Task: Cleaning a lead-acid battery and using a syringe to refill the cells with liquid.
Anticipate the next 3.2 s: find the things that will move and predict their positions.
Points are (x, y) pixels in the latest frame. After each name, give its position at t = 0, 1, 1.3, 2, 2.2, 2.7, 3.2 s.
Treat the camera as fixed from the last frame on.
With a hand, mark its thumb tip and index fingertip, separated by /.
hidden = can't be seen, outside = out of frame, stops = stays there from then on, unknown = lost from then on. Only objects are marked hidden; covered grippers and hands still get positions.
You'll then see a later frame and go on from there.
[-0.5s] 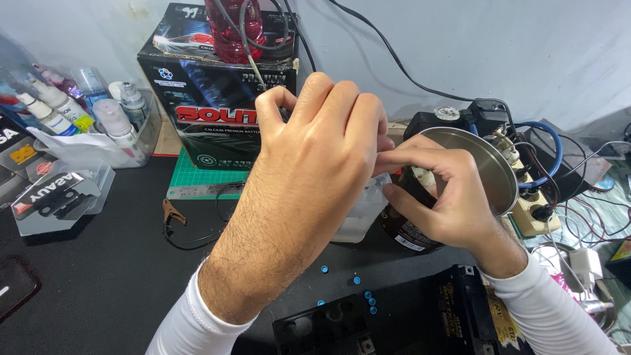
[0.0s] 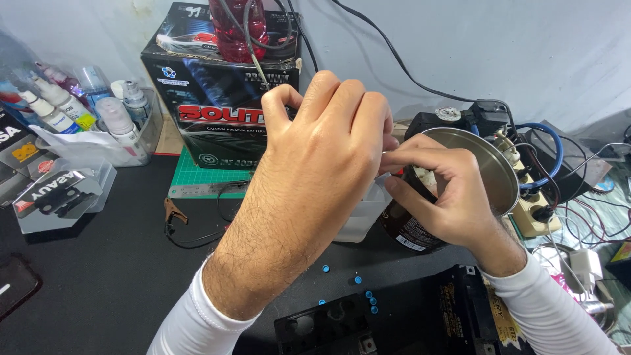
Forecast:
left hand: (362, 111)/(364, 138) (362, 114)/(366, 137) (361, 111)/(365, 136) (358, 112)/(370, 139) (379, 119)/(368, 140) (369, 112)/(357, 136) (378, 112)/(354, 130)
right hand: (384, 177)/(372, 169) (394, 177)/(373, 171) (378, 183)/(371, 170) (367, 181)/(366, 174) (365, 185)/(366, 178) stops

